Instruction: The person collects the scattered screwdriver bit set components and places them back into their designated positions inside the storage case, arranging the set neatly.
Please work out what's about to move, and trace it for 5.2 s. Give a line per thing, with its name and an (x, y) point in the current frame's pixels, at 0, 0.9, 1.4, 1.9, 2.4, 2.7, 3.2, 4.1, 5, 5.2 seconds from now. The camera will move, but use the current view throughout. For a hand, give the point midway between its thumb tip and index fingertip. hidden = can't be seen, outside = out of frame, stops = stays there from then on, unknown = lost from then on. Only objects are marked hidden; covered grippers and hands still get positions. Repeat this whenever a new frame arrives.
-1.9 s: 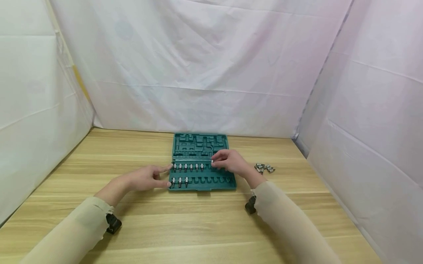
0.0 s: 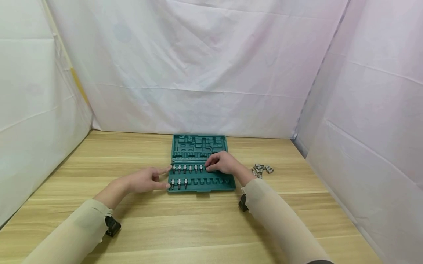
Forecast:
silver socket bit: (271, 171) (271, 171) (271, 171) (271, 171) (271, 173) (272, 175) (262, 168) (232, 161) (222, 159) (221, 159)
right hand: (206, 169) (234, 162) (266, 164) (273, 173) (273, 175) (274, 177) (264, 169) (231, 161) (222, 159) (221, 160)

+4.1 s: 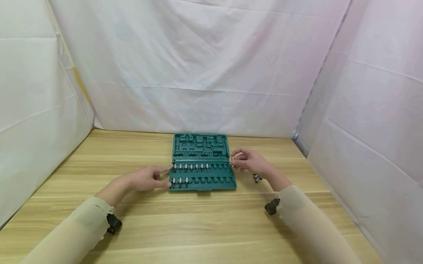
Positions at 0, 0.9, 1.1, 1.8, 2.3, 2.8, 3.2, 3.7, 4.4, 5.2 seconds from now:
silver socket bit: (233, 161) (223, 158) (222, 158) (214, 164) stops
right hand: (232, 160) (223, 158) (222, 159) (213, 166) stops

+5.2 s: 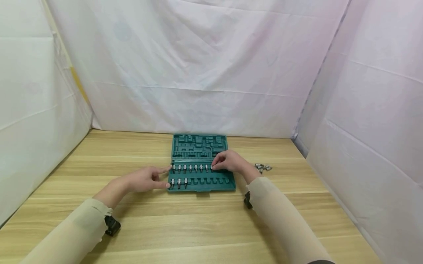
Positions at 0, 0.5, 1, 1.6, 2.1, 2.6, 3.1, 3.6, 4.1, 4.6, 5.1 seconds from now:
silver socket bit: (269, 169) (269, 169) (269, 169) (269, 169) (269, 169) (270, 170) (270, 171) (255, 161) (239, 158) (228, 159) (221, 161)
right hand: (213, 168) (218, 163) (231, 163) (262, 164) (273, 171) (272, 172) (272, 172) (255, 161) (239, 158) (228, 159) (221, 161)

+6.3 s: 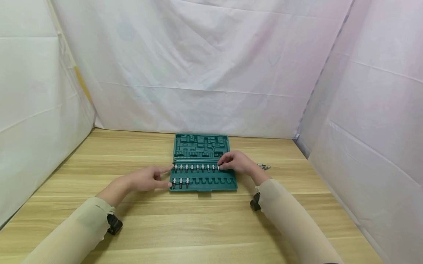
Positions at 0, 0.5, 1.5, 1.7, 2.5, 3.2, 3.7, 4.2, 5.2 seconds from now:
silver socket bit: (268, 167) (268, 167) (268, 167) (268, 167) (268, 167) (268, 167) (272, 168) (266, 160) (237, 156)
right hand: (219, 167) (219, 167) (223, 164) (231, 161) (272, 162) (271, 168) (274, 170) (268, 160) (238, 156)

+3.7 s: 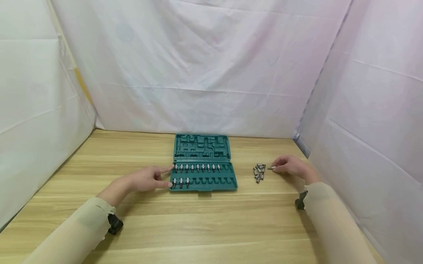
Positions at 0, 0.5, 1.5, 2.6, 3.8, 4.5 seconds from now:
silver socket bit: (272, 168) (266, 160) (237, 156) (225, 166) stops
right hand: (274, 169) (268, 160) (238, 156) (225, 166) (225, 168) (227, 165)

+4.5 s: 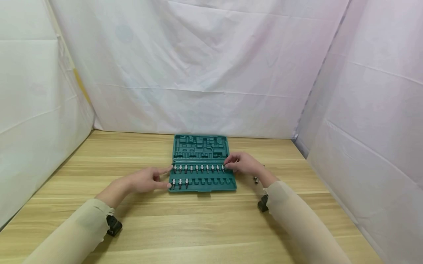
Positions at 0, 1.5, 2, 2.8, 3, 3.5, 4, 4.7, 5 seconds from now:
silver socket bit: hidden (262, 178) (264, 179) (264, 171) (259, 169) (245, 167) (237, 166) (231, 164) (230, 166)
right hand: (226, 166) (265, 179) (267, 183) (265, 174) (261, 170) (246, 167) (238, 166) (231, 165) (229, 167)

